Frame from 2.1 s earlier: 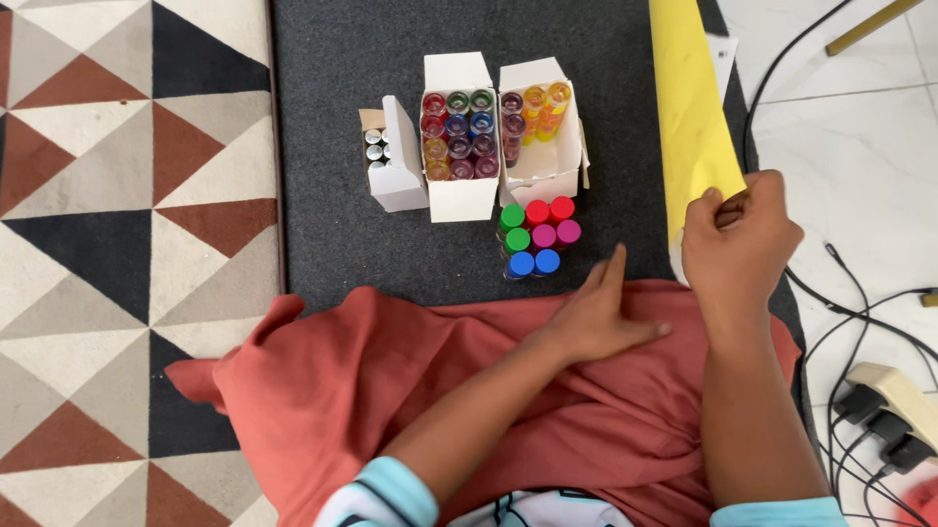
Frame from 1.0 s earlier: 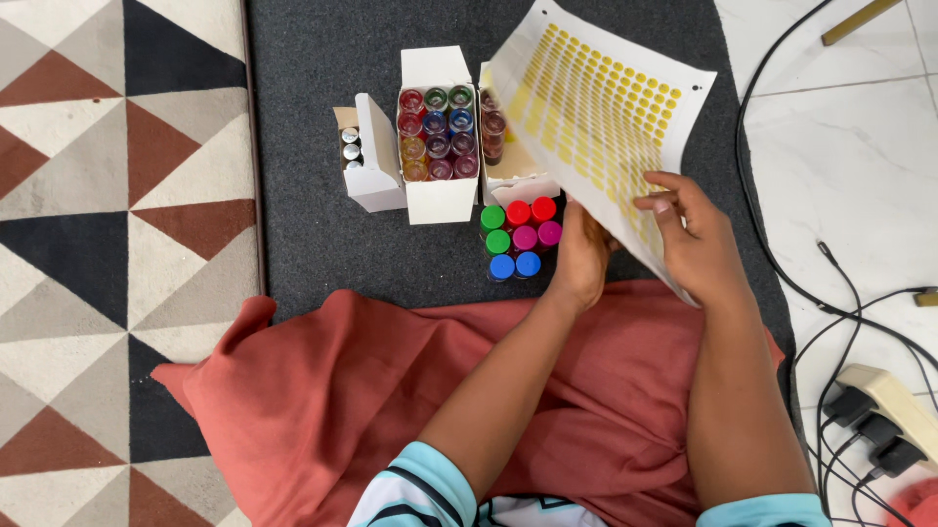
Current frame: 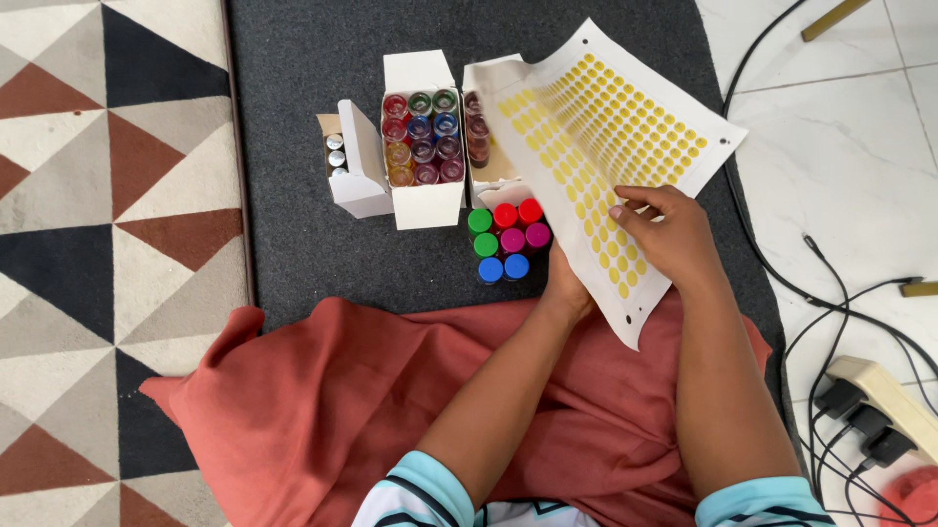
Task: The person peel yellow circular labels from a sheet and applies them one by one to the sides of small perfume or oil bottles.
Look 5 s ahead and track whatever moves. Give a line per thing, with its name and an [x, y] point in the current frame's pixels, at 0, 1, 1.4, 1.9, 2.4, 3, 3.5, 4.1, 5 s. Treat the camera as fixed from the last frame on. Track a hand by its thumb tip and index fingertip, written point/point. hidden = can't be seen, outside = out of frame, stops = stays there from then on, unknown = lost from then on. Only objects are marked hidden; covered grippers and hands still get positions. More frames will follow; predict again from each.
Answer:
sheet of yellow round labels: [604, 161] [621, 167] [618, 171] [622, 172] [623, 160] [621, 161] [612, 172] stops
left hand: [571, 191]/[608, 184] [589, 180]/[631, 184] [595, 196]/[617, 193] [606, 201]/[622, 192] [602, 200]/[612, 189] [656, 217]/[635, 179] [606, 228]/[623, 220] [604, 229]/[625, 223] [580, 191]/[621, 189]
right hand: [616, 210]/[619, 189] [635, 201]/[631, 197] [635, 204]/[632, 202] [631, 203]/[631, 202] [641, 203]/[637, 202] [623, 202]/[625, 199] [629, 199]/[634, 201] [634, 194]/[639, 196] [635, 193]/[643, 200]

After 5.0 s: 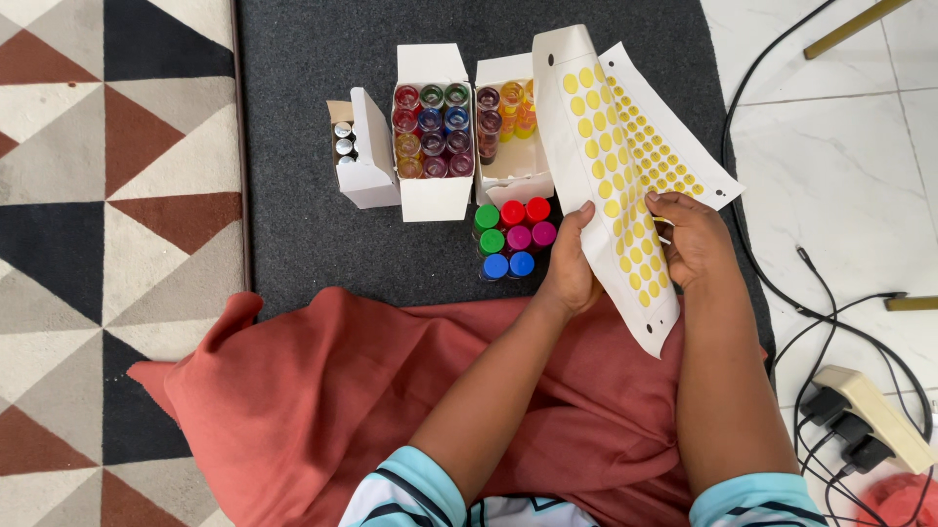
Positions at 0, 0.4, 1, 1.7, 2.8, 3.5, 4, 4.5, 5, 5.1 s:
left hand: [593, 190]/[632, 191] [586, 196]/[622, 190] [562, 182]/[617, 172] [526, 186]/[610, 166] [575, 183]/[633, 185] [569, 187]/[622, 185] [582, 174]/[637, 172] [629, 222]/[642, 200] [617, 226]/[641, 222] [617, 216]/[647, 216]
right hand: [644, 196]/[650, 204] [645, 194]/[651, 202] [625, 208]/[644, 190] [618, 221]/[641, 200] [633, 210]/[637, 205] [640, 201]/[639, 202] [640, 202]/[641, 201] [644, 198]/[646, 200] [650, 194]/[650, 197] [652, 193]/[649, 197]

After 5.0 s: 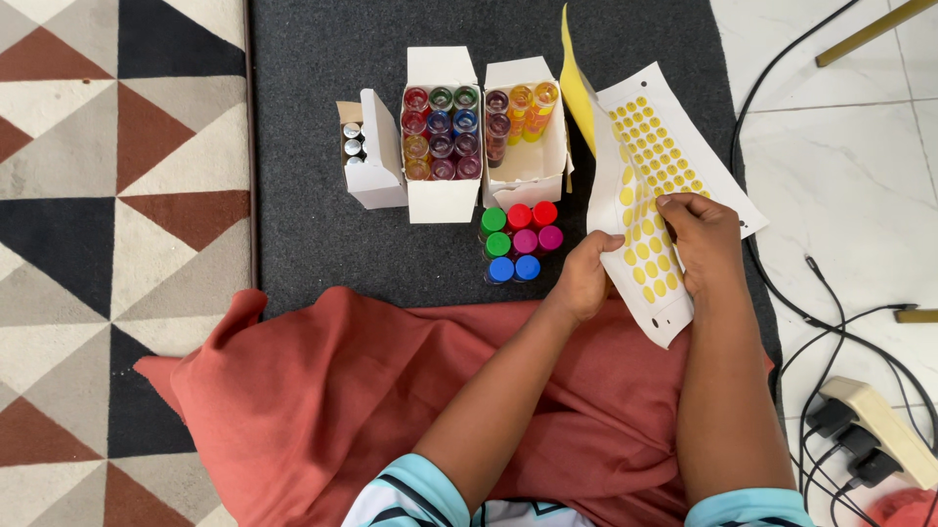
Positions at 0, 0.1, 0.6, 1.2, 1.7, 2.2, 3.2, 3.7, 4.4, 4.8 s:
sheet of yellow round labels: [645, 179] [645, 179] [648, 176] [646, 181] [636, 182] [636, 182] [630, 179] [648, 148] [648, 133] [650, 140]
yellow round label: hidden hidden hidden hidden hidden hidden hidden [730, 213] [696, 202] hidden
left hand: [623, 233]/[648, 229] [623, 222]/[653, 224] [644, 218]/[650, 186] [615, 215]/[642, 209] [579, 201]/[626, 198] [583, 203]/[628, 199] [600, 231]/[622, 234] [663, 231]/[660, 193] [656, 364]/[657, 311] [546, 372]/[546, 349]
right hand: [657, 202]/[656, 205] [659, 201]/[656, 204] [651, 203]/[648, 204] [657, 204]/[653, 200] [638, 220]/[653, 202] [632, 221]/[645, 209] [668, 197]/[664, 200] [745, 208]/[731, 212] [718, 195]/[696, 200] [680, 206]/[662, 224]

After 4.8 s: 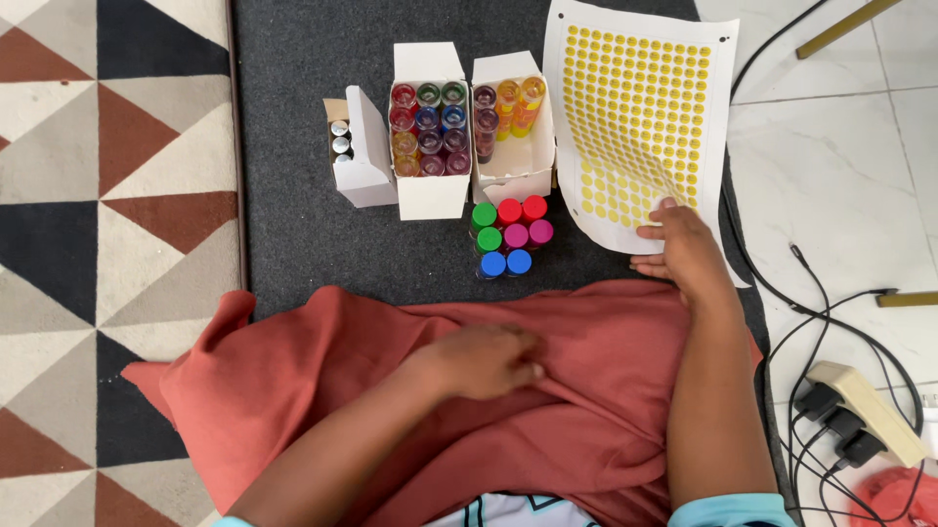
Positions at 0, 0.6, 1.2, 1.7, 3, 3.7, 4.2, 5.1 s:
sheet of yellow round labels: [638, 132] [637, 123] [640, 123] [617, 141] stops
purple perfume bottle with dark purple cap: [485, 129] hidden hidden [491, 211] [448, 260] [462, 255] [449, 259] [455, 260]
yellow round label: hidden hidden hidden [652, 188] [528, 269] [537, 263] [528, 270] [534, 264]
left hand: [540, 365]/[540, 342] [497, 135]/[482, 108] [509, 135]/[488, 106] [451, 201]/[441, 191] [420, 243]/[474, 245] [468, 273]/[464, 237] [446, 249]/[468, 255] [468, 260]/[473, 253]
right hand: [668, 197]/[651, 216] [650, 201]/[642, 210] [654, 193]/[647, 204] [655, 184]/[607, 175] [542, 259]/[477, 245] [547, 254]/[481, 241] [542, 260]/[467, 254] [547, 256]/[477, 251]

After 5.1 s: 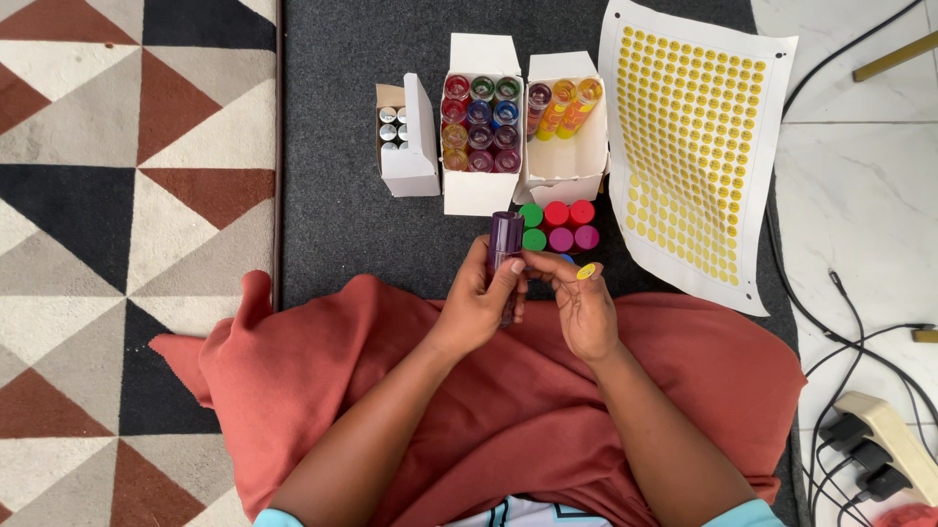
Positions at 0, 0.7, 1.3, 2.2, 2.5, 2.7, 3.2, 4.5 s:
yellow round label: [586, 271] [568, 311] [572, 283] [578, 249] stops
left hand: [518, 262]/[522, 255] [484, 259]/[518, 233] [529, 271]/[522, 254] [525, 269]/[515, 253] [486, 244]/[512, 246] [460, 240]/[515, 247] [495, 245]/[510, 250] [520, 270]/[519, 230]
right hand: [602, 264]/[525, 252] [583, 302]/[498, 276] [595, 255]/[555, 232] [590, 247]/[581, 241] [573, 260]/[577, 240] [570, 262]/[577, 242] [575, 256]/[576, 247] [579, 252]/[579, 244]

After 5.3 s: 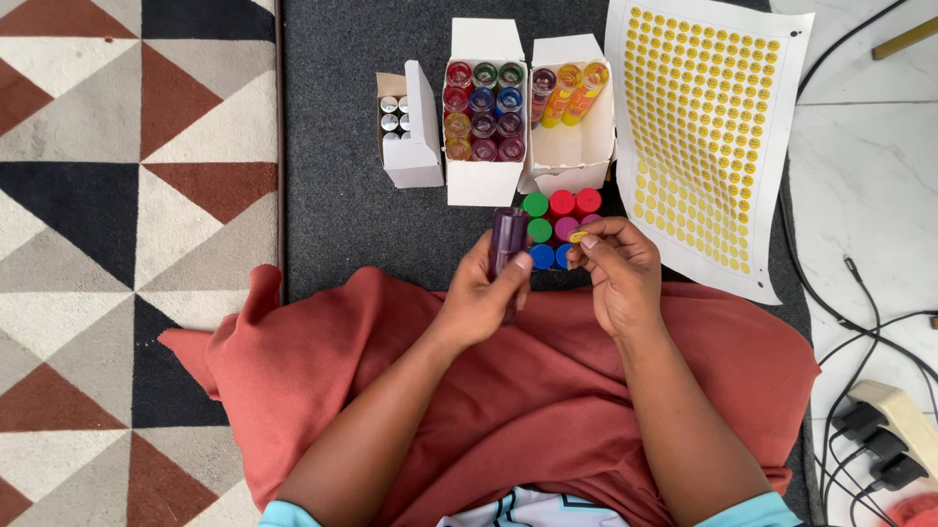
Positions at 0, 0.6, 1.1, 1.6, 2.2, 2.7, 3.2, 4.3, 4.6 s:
yellow round label: [577, 236] [571, 241] [569, 247] [563, 254] [546, 262] [545, 257] [539, 255] stops
left hand: [520, 255]/[529, 247] [514, 270]/[514, 226] [523, 261]/[520, 238] [492, 252]/[534, 227] [496, 235]/[521, 217] [505, 250]/[521, 220] [508, 261]/[518, 216] [517, 261]/[521, 215] [522, 259]/[522, 212]
right hand: [584, 239]/[585, 233] [579, 244]/[578, 235] [575, 248]/[574, 239] [565, 256]/[568, 243] [551, 264]/[556, 254] [555, 254]/[552, 247] [549, 254]/[546, 248] [540, 255]/[540, 246] [541, 253]/[540, 243]

